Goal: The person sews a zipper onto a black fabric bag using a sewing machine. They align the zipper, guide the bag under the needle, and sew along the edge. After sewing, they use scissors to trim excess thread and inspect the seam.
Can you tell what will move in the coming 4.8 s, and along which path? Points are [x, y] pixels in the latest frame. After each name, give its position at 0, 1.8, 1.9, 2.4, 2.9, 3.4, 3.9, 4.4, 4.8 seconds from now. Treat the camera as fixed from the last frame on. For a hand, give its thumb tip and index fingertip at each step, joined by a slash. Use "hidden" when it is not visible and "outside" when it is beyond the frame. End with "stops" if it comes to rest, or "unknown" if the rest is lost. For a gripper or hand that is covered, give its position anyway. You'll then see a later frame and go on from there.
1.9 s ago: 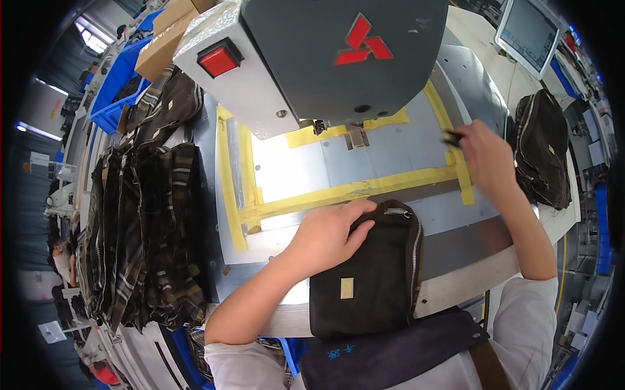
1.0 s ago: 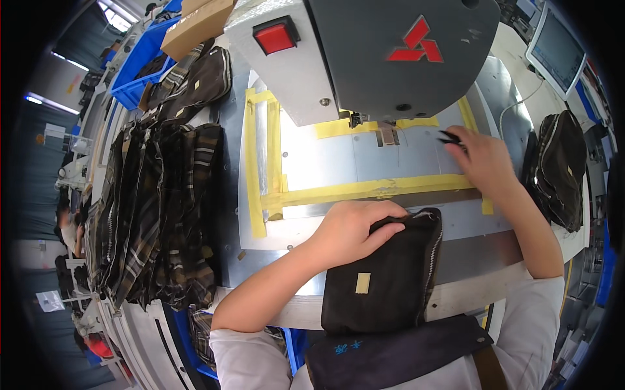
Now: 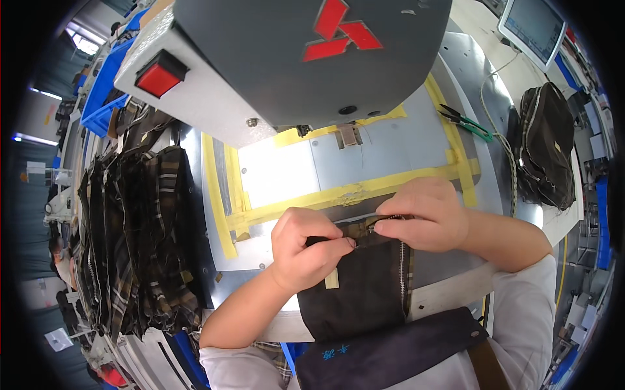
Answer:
black zippered fabric bag: [356, 278] [360, 269] [361, 269] [361, 266] [362, 267] [359, 262] [390, 260] [400, 281] [354, 242]
left hand: [348, 235]/[344, 248] [356, 215]/[348, 208] [360, 220]/[349, 216] [360, 220]/[344, 217] [355, 220]/[346, 215] [329, 199]/[314, 191] [333, 252]/[330, 261] [378, 259]/[394, 199] [298, 223]/[292, 223]
right hand: [387, 230]/[382, 227] [362, 203]/[366, 199] [362, 201]/[366, 201] [358, 197]/[358, 201] [359, 190]/[358, 198] [369, 218]/[359, 194] [392, 199]/[379, 190] [366, 249]/[353, 236] [415, 187]/[406, 174]

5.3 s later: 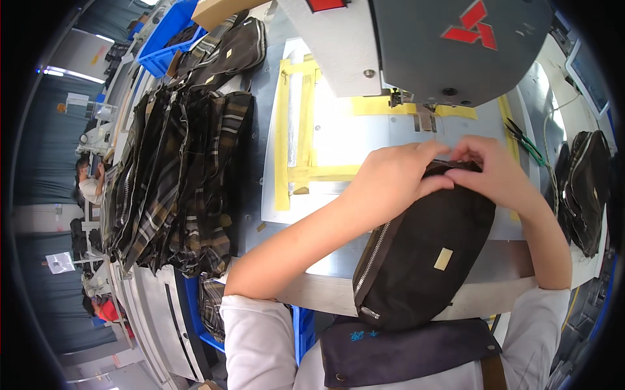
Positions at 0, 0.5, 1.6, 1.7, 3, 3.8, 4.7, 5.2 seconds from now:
black zippered fabric bag: [422, 249] [441, 236] [438, 234] [437, 234] [437, 233] [438, 242] stops
left hand: [443, 182]/[441, 147] [429, 165]/[429, 153] [422, 168]/[420, 165] [422, 169]/[420, 167] [416, 167]/[414, 156] [425, 191]/[435, 192] [418, 195]/[430, 186] [424, 194]/[435, 185]
right hand: [452, 176]/[455, 164] [454, 161]/[452, 155] [443, 162]/[439, 156] [442, 162]/[438, 156] [444, 181]/[445, 175] [443, 174]/[444, 168] [445, 184]/[447, 174] [444, 179]/[450, 176]

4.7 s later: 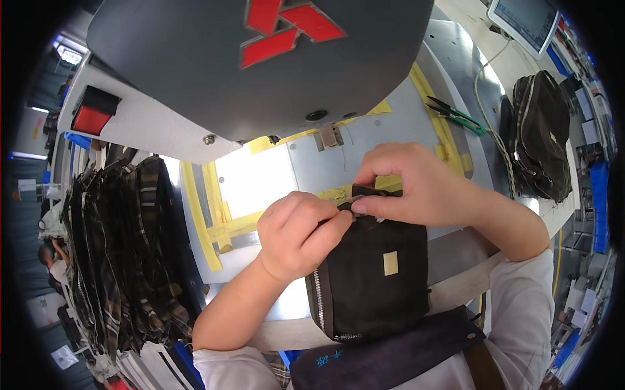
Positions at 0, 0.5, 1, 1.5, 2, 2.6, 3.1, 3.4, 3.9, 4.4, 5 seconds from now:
left hand: [338, 223]/[344, 214] [347, 216]/[353, 207] [341, 204]/[327, 208] [343, 208]/[343, 198] [346, 200]/[332, 197] [337, 196]/[334, 190] [341, 199]/[336, 190] [342, 201]/[335, 193] [341, 208]/[338, 202] [349, 209]/[335, 204] [348, 206]/[335, 205]
right hand: [361, 205]/[362, 190] [362, 196]/[368, 190] [368, 213]/[364, 214] [367, 217]/[364, 216] [359, 198]/[358, 184] [362, 195]/[363, 187] [359, 187]/[363, 176] [359, 200]/[356, 181] [366, 216]/[364, 219] [354, 201]/[355, 188] [354, 198]/[354, 185]

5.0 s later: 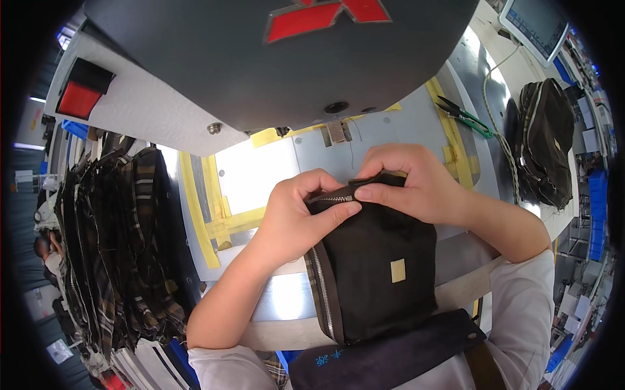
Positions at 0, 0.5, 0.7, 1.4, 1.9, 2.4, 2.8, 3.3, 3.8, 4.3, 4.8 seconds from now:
black zippered fabric bag: [372, 263] [373, 265] [372, 262] [370, 263] [372, 242] [376, 223] stops
left hand: [354, 205]/[341, 203] [352, 202]/[337, 202] [350, 204]/[336, 201] [341, 192]/[336, 195] [319, 159]/[314, 156] [320, 130]/[309, 127] [318, 150]/[326, 138] [309, 163]/[330, 144] [311, 164]/[332, 145] [342, 169]/[346, 136] [344, 169]/[346, 136]
right hand: [361, 197]/[361, 183] [360, 196]/[362, 184] [362, 193]/[366, 185] [359, 189]/[363, 178] [347, 149]/[356, 143] [350, 123]/[357, 120] [352, 125]/[357, 121] [351, 128]/[356, 124] [351, 123]/[356, 117] [349, 118]/[353, 111] [369, 128]/[366, 121]

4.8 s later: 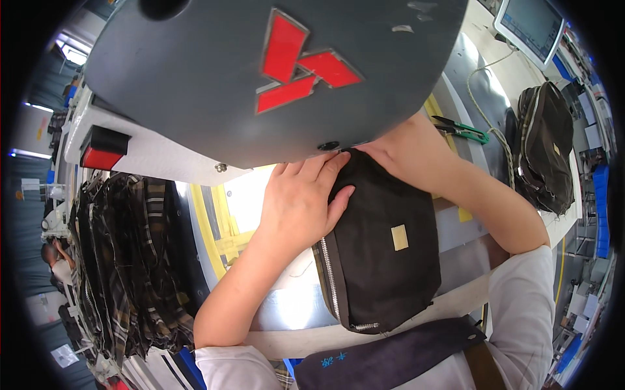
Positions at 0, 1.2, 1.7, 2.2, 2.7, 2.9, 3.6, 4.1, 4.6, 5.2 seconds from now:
black zippered fabric bag: [377, 242] [377, 243] [377, 243] [377, 242] [374, 237] [375, 236] [375, 245] [374, 245] [374, 245] [422, 191]
left hand: [344, 188]/[345, 156] [337, 196]/[335, 166] [337, 197]/[335, 166] [338, 198]/[335, 163] [335, 187]/[329, 153] [337, 188]/[331, 153] [343, 203]/[345, 169] [341, 206]/[343, 172] [349, 202]/[348, 169] [295, 366]/[287, 351]
right hand: [367, 147]/[364, 141] [373, 169]/[370, 161] [372, 170]/[370, 162] [370, 170]/[370, 164] [369, 157]/[363, 146] [370, 157]/[364, 145] [372, 172]/[364, 158] [371, 175]/[367, 166] [374, 169]/[362, 152] [401, 110]/[374, 103]

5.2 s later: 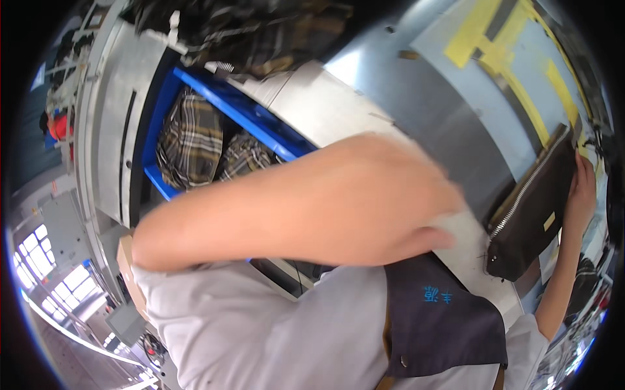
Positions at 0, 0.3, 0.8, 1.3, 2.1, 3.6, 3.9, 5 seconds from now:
black zippered fabric bag: [534, 210] [552, 211] [570, 208] [573, 206] [560, 209] [532, 207] stops
left hand: [439, 243]/[437, 214] [315, 255]/[316, 252] [326, 262]/[327, 259] [326, 262]/[325, 259] [310, 264]/[316, 257] [545, 134]/[557, 130] [548, 121]/[549, 111] [548, 128]/[562, 139]
right hand: [579, 171]/[579, 149] [588, 175]/[585, 152] [595, 183]/[589, 153] [595, 182]/[592, 155] [589, 183]/[585, 154] [551, 177]/[554, 173] [559, 170]/[566, 159] [559, 167]/[563, 159]

